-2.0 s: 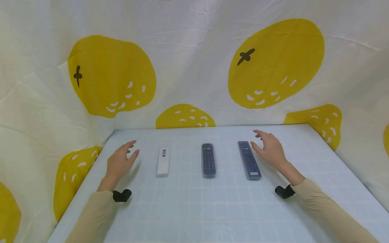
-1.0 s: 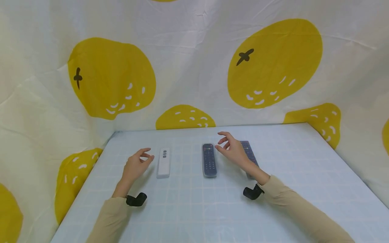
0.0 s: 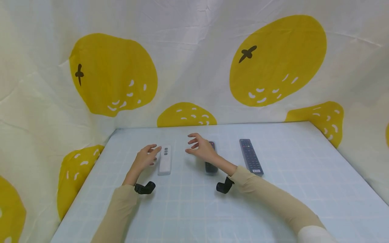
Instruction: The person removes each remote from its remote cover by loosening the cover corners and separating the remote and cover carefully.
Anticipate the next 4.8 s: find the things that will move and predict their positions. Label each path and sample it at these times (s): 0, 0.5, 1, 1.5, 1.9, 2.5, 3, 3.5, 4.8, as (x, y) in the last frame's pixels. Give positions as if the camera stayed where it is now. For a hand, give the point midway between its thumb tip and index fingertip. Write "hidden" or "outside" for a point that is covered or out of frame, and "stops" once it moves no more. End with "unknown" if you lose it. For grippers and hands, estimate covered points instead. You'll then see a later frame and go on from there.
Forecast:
white remote control: (165, 160) (165, 160) (165, 160) (165, 161) (165, 160) (166, 159) (167, 158) (167, 156) (162, 151)
translucent remote cover: (165, 160) (165, 160) (165, 160) (165, 161) (165, 160) (166, 159) (167, 158) (167, 156) (162, 151)
left hand: (156, 147) (157, 147) (157, 149) (158, 153) (159, 155) (159, 154) (159, 152) stops
right hand: (186, 144) (177, 148) (171, 151) (169, 154) (170, 156) (170, 157) (170, 156) (170, 154) (166, 151)

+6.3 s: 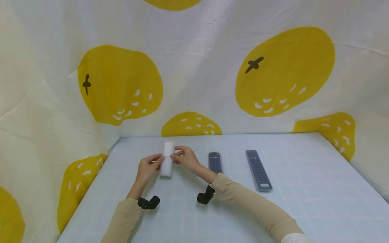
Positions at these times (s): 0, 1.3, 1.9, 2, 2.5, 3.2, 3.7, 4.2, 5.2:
white remote control: (167, 159) (168, 169) (168, 170) (168, 170) (168, 170) (168, 170) (167, 169) (167, 169) (167, 166)
translucent remote cover: (167, 159) (168, 169) (168, 170) (168, 170) (168, 170) (168, 170) (167, 169) (167, 169) (167, 166)
left hand: (161, 157) (162, 167) (162, 167) (161, 166) (161, 159) (163, 158) (162, 154) (161, 152) (161, 149)
right hand: (170, 153) (172, 164) (171, 164) (171, 163) (171, 158) (171, 157) (170, 154) (169, 152) (170, 149)

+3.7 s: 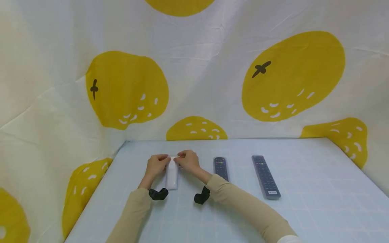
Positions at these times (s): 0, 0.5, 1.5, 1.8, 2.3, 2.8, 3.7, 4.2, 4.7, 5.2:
white remote control: (172, 173) (172, 173) (172, 170) (173, 170) (174, 168) stops
translucent remote cover: (172, 173) (172, 173) (172, 170) stops
left hand: (167, 158) (166, 156) (166, 153) (167, 152) (167, 150) (167, 149) (164, 155) (164, 163) stops
right hand: (175, 158) (175, 157) (175, 153) (175, 152) (177, 151) (177, 149) (177, 156) (178, 160) stops

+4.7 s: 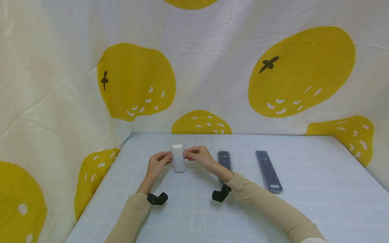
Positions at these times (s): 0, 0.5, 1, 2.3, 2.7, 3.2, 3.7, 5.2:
left hand: (170, 155) (170, 155) (170, 156) (171, 162) (171, 163) (171, 161) (172, 165) (174, 166)
right hand: (183, 154) (183, 155) (183, 157) (185, 163) (185, 164) (184, 162) (183, 163) (186, 165)

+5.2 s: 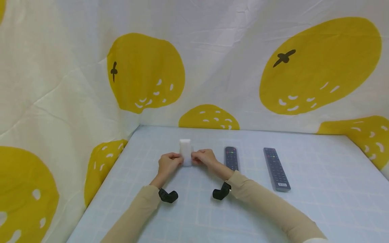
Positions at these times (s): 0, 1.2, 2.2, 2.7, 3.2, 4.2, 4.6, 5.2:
white remote control: (186, 153) (187, 150) (183, 152) (187, 156) (184, 169) (186, 168) (187, 165) (189, 164)
translucent remote cover: (187, 157) (187, 158) (186, 161) (187, 161) (187, 153) (187, 152) (189, 148) (190, 147)
left hand: (180, 160) (180, 157) (178, 161) (180, 156) (181, 155) (181, 151) (184, 158) (186, 158)
right hand: (192, 160) (191, 159) (191, 159) (191, 154) (192, 153) (191, 150) (193, 147) (193, 144)

